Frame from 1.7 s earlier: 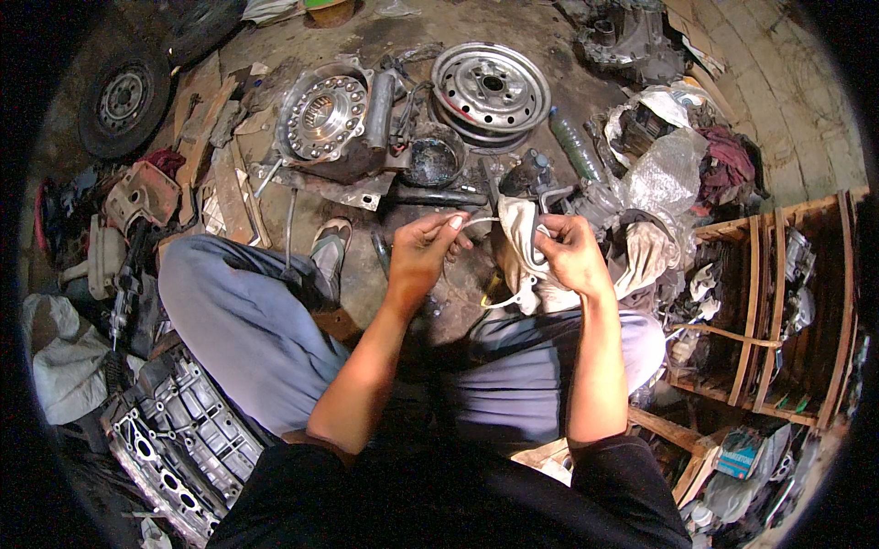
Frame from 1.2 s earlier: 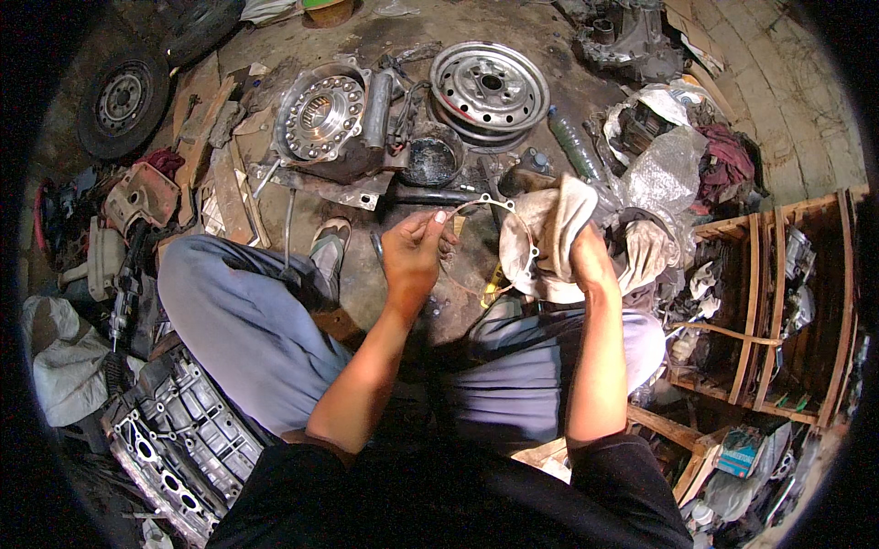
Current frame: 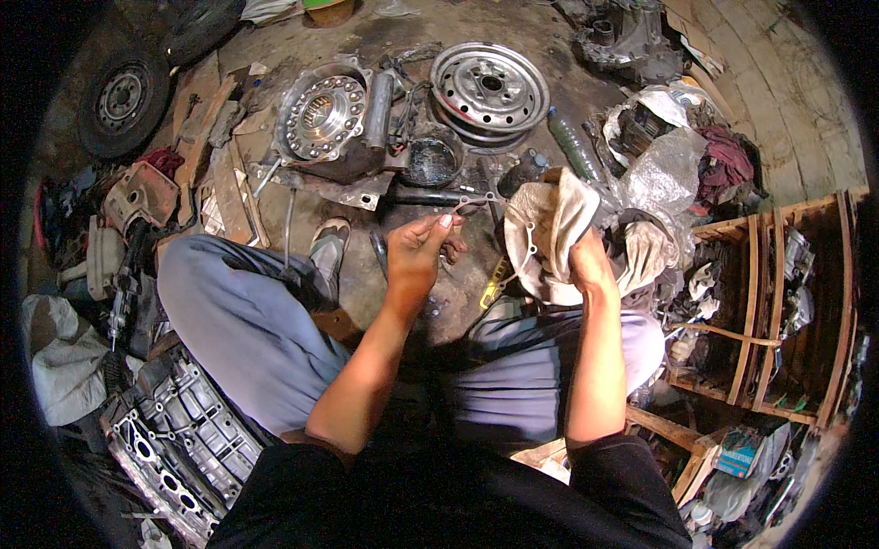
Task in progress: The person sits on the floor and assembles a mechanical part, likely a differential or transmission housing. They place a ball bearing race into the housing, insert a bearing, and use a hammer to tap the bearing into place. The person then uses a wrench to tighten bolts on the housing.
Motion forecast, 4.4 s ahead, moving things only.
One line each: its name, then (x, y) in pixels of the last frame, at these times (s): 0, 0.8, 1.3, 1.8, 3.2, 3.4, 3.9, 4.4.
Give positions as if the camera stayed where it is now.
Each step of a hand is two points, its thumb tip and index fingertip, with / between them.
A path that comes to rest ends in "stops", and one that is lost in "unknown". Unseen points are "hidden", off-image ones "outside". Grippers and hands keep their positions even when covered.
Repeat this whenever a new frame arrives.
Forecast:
thin metal ring gasket: (488, 244) (484, 229) (480, 221) (476, 192) (350, 121) stops
dirty white and grey cloth: (549, 237) (550, 241) (586, 182) stops
left hand: (450, 218)/(460, 223) (439, 215)/(453, 218) (432, 210)/(449, 214) (345, 217)/(356, 206) (301, 101)/(308, 95) (303, 101)/(308, 99) (304, 100)/(310, 96) (310, 104)/(312, 96)
right hand: (563, 210)/(546, 210) (585, 190)/(563, 217) (535, 222)/(525, 211) (548, 181)/(542, 162) (403, 76)/(401, 73) stops

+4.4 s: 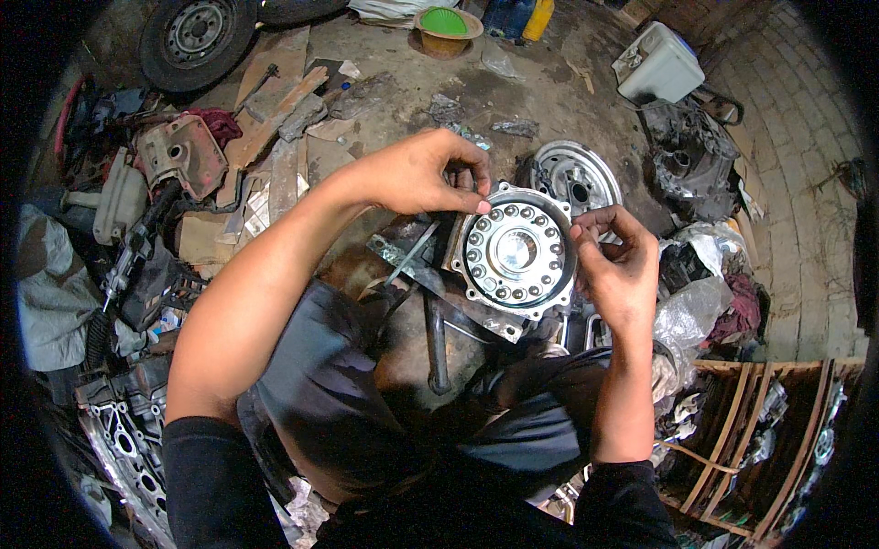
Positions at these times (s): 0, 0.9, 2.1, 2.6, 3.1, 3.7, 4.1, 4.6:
thin metal ring gasket: (518, 250) (520, 251) (519, 252) (519, 251) (520, 251) (519, 244) (515, 237) (500, 201)
round metal housing on a vise stand: (516, 251) (516, 251) (516, 251) (516, 251) (518, 251) (519, 248) (518, 244) (501, 211)
left hand: (487, 214)/(479, 195) (489, 214)/(481, 198) (492, 213)/(481, 199) (492, 209)/(480, 197) (493, 201)/(477, 208) (491, 186)/(477, 216) (503, 185)/(476, 206) (474, 145)/(451, 181)
right hand: (580, 235)/(579, 231) (579, 239)/(577, 222) (577, 236)/(577, 220) (578, 234)/(577, 221) (583, 235)/(588, 214) (582, 233)/(574, 222) (575, 221)/(569, 214) (560, 185)/(552, 196)

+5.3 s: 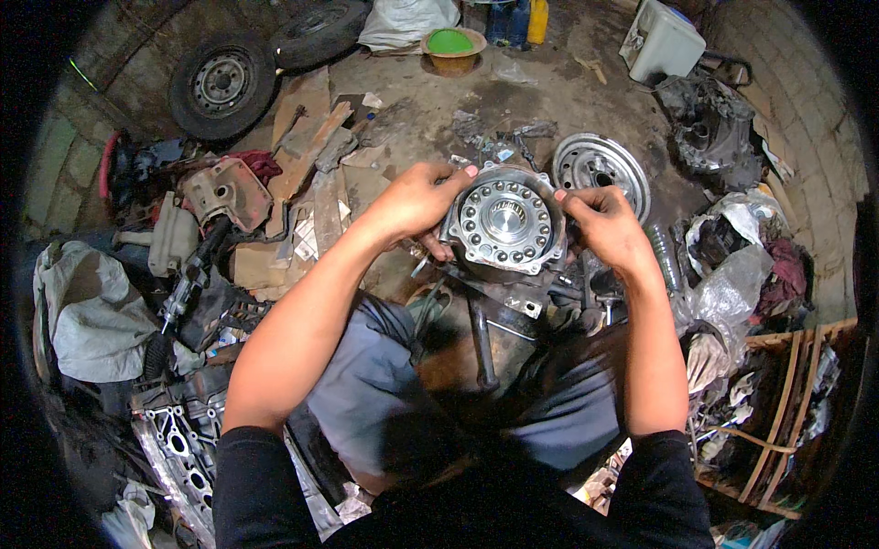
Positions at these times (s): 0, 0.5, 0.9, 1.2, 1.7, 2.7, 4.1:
thin metal ring gasket: (504, 217) (506, 228) (498, 238) (502, 243) (510, 236) (513, 234) (506, 228)
left hand: (476, 169)/(465, 188) (472, 181)/(458, 192) (460, 195)/(446, 216) (466, 204)/(445, 213) (472, 212)/(449, 219) (482, 201)/(456, 219) (481, 194)/(456, 221)
right hand: (558, 195)/(558, 218) (558, 207)/(559, 218) (553, 218)/(550, 223) (560, 233)/(558, 228) (568, 237)/(567, 203) (570, 235)/(520, 199) (528, 251)/(532, 198)

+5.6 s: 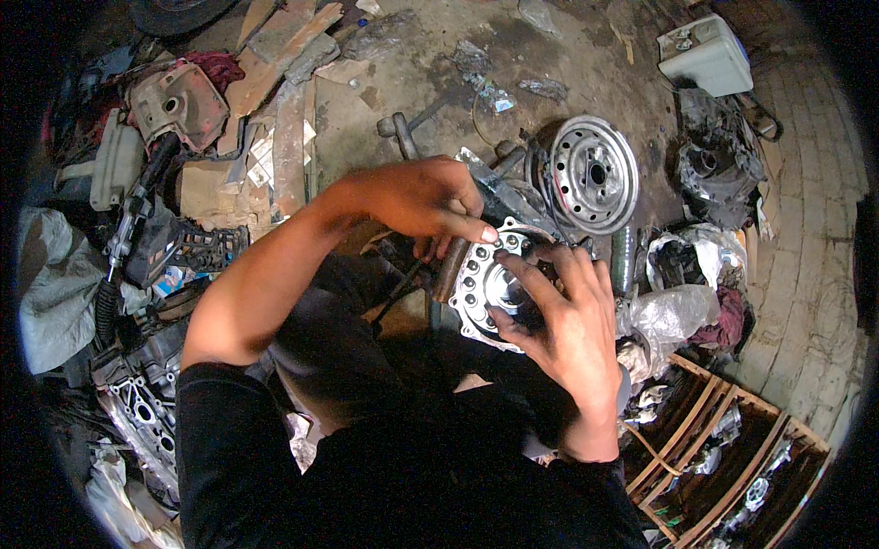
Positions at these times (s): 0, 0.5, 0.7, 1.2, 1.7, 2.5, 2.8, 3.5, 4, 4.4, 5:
left hand: (492, 243)/(454, 249) (490, 241)/(448, 245) (489, 237)/(453, 239) (490, 244)/(449, 245) (485, 235)/(450, 232) (479, 231)/(453, 232) (479, 231)/(451, 232) (470, 233)/(452, 234) (466, 230)/(455, 227) stops
right hand: (507, 319)/(511, 257) (516, 320)/(520, 263) (516, 319)/(520, 264) (508, 315)/(515, 260) (532, 310)/(547, 257) (532, 337)/(571, 245) (524, 343)/(573, 247) (528, 344)/(576, 254) stops

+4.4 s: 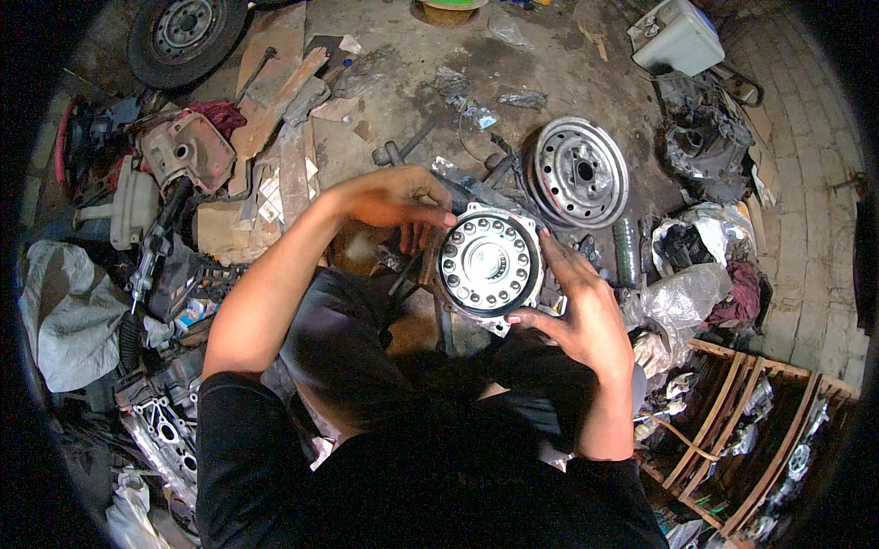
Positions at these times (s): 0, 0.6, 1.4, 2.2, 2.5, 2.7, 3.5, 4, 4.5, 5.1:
dirty white and grey cloth: (659, 351) (659, 351) (659, 351) (659, 351) (659, 351) (659, 351) (580, 348) (623, 392) (626, 439) (566, 374)
left hand: (449, 225)/(438, 229) (450, 222)/(443, 227) (456, 217)/(438, 232) (416, 100)/(436, 71) (373, 189)/(382, 65) (461, 465)/(483, 362) (508, 357)/(507, 348) (555, 397)/(566, 373) (550, 417)/(563, 398) (539, 363)/(545, 342)
right hand: (516, 322)/(550, 234) (517, 320)/(552, 234) (523, 312)/(559, 228) (702, 358)/(739, 345) (695, 377)/(710, 371) (667, 363)/(680, 356) (553, 366)/(566, 345) (664, 442)/(663, 435) (670, 469)/(666, 468) (574, 388)/(591, 375)

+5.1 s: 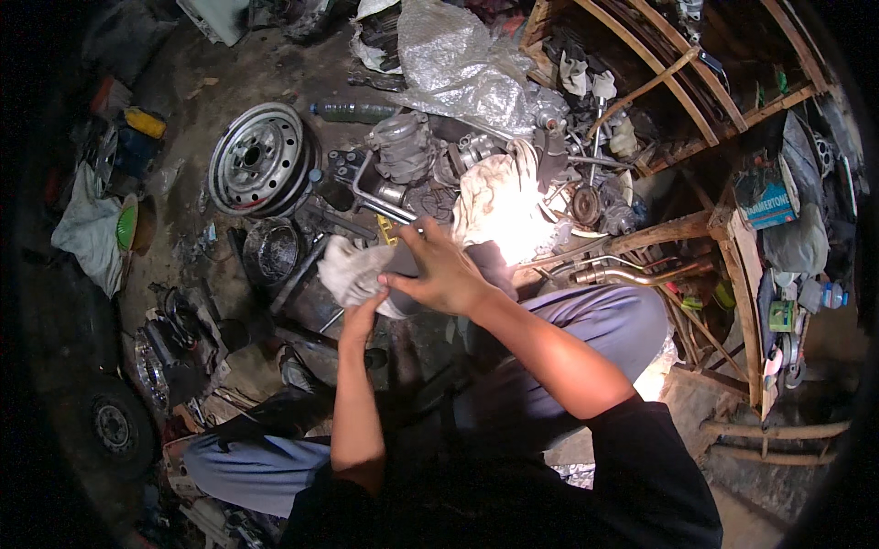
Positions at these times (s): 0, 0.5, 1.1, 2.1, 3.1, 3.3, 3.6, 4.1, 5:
dirty white and grey cloth: (439, 247) (440, 247) (472, 254) (562, 174) (558, 141) stops
round aluminium housing cover: (481, 148) (481, 148) (481, 148) (481, 148) (481, 157) (484, 159) (483, 153) (503, 173) (494, 163)
left hand: (388, 288)/(378, 265) (382, 261)/(371, 251) (435, 290)/(433, 279) (399, 277)/(400, 260) (444, 250)/(444, 237) (445, 253)/(445, 240) (437, 260)/(438, 247) (429, 261)/(430, 248) (462, 170)/(501, 164)
right hand: (385, 280)/(402, 238) (420, 287)/(446, 265) (461, 282)/(458, 262) (564, 153)/(577, 140) (497, 185)/(513, 173) (500, 184)/(509, 166) (502, 177)/(505, 155) (522, 173)/(524, 170) (514, 171)/(497, 182)

